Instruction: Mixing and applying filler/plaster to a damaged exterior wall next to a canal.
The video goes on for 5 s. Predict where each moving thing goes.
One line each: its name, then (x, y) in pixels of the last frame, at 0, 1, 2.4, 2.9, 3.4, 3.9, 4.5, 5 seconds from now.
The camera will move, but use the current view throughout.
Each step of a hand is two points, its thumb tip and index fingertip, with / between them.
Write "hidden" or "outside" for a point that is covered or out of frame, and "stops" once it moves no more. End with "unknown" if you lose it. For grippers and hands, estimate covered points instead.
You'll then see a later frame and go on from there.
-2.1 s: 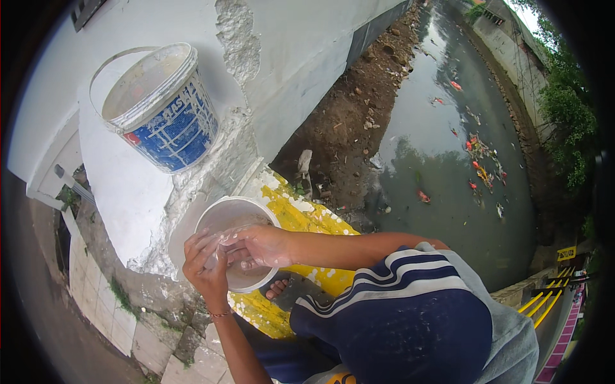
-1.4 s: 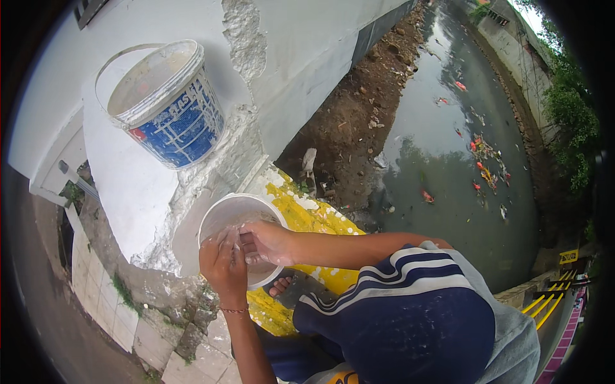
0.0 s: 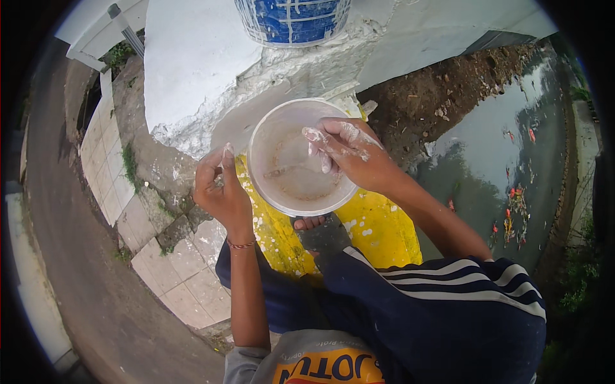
small white paint bucket with red and light-blue label: (304, 157) (331, 189) (321, 186) (310, 187) (322, 187) (325, 191) stops
left hand: (228, 151)/(228, 149) (276, 213)/(260, 185) (265, 209)/(248, 184) (253, 210)/(238, 190) (263, 210)/(248, 189) (270, 219)/(256, 199) (271, 220)/(255, 198) (274, 222)/(257, 200)
right hand: (311, 145)/(302, 142) (307, 225)/(295, 212) (310, 220)/(298, 208) (308, 229)/(293, 219) (302, 216)/(295, 207) (304, 213)/(299, 207) stops

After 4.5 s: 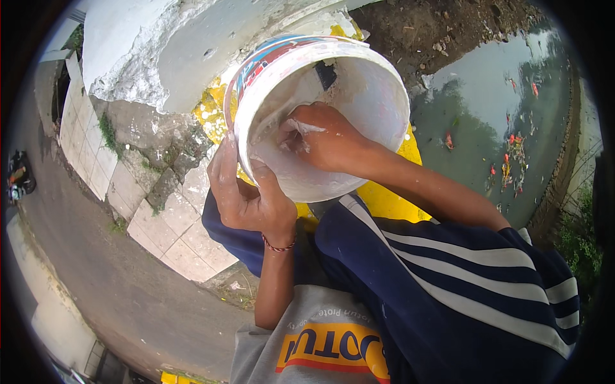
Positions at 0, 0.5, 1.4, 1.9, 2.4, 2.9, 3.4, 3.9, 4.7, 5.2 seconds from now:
right hand: (291, 146)/(286, 138) (292, 146)/(286, 140) (290, 144)/(287, 136) (290, 142)/(286, 135) (307, 131)/(301, 119) (320, 147)/(314, 142) (318, 148)/(314, 144) (318, 151)/(313, 142) (321, 144)/(304, 131) (320, 141)/(308, 128)

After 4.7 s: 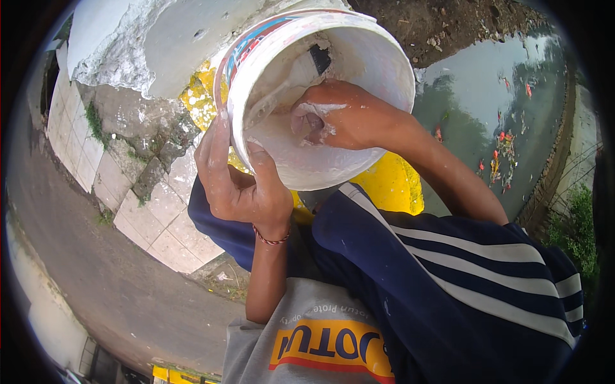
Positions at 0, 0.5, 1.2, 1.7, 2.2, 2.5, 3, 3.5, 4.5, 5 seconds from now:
left hand: (247, 143)/(216, 115) (243, 140)/(216, 114) (249, 138)/(215, 111) (249, 135)/(214, 110) (253, 136)/(216, 110) (251, 136)/(215, 111) (254, 139)/(218, 109) (262, 129)/(230, 93) stops
right hand: (314, 132)/(297, 118) (313, 129)/(301, 115) (311, 127)/(309, 112) (318, 140)/(304, 117) (324, 141)/(310, 133) (319, 139)/(309, 129) (322, 129)/(312, 119) (337, 121)/(326, 113) (335, 118)/(326, 109) (333, 116)/(322, 107)

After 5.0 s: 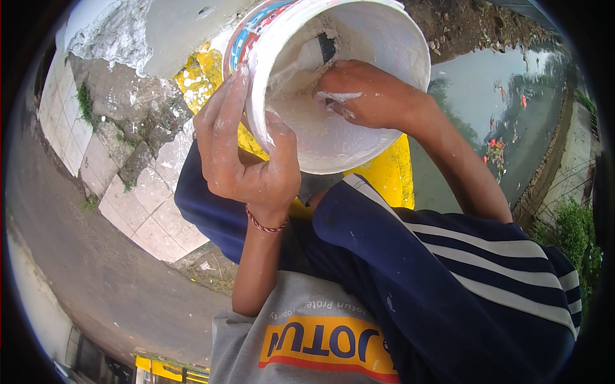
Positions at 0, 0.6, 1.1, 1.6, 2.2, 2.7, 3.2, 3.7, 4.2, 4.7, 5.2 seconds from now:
small white paint bucket with red and light-blue label: (325, 80) (326, 77) (324, 79) (326, 79) (328, 79) (329, 78) (334, 73) (322, 62) (320, 57) (316, 64) (323, 73)
right hand: (333, 108)/(323, 98) (331, 106)/(317, 92) (333, 104)/(321, 94) (334, 106)/(324, 94) (334, 106)/(322, 94) (341, 91)/(323, 78) (367, 87)/(351, 77) (443, 120)/(409, 96) (434, 117)/(388, 78) (412, 120)/(373, 80) (412, 120)/(374, 88)

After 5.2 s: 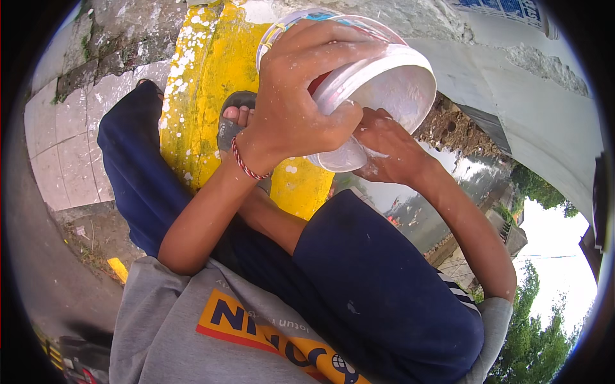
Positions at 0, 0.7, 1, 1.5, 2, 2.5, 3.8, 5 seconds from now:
small white paint bucket with red and light-blue label: (348, 84) (345, 85) (323, 68) (304, 56) (283, 37) (278, 35) (280, 70) (284, 71)
left hand: (335, 90)/(379, 52) (336, 91)/(381, 44) (324, 91)/(373, 50) (275, 53)/(314, 5) (305, 42)/outside (274, 50)/(304, 5) (337, 119)/(361, 71) (339, 128)/(370, 85)
right hand: (355, 164)/(342, 124) (362, 148)/(350, 134) (343, 131)/(328, 112) (337, 110)/(305, 85) (346, 126)/(325, 82) (367, 68)/(385, 22) (345, 90)/(343, 81) (341, 92)/(339, 86)

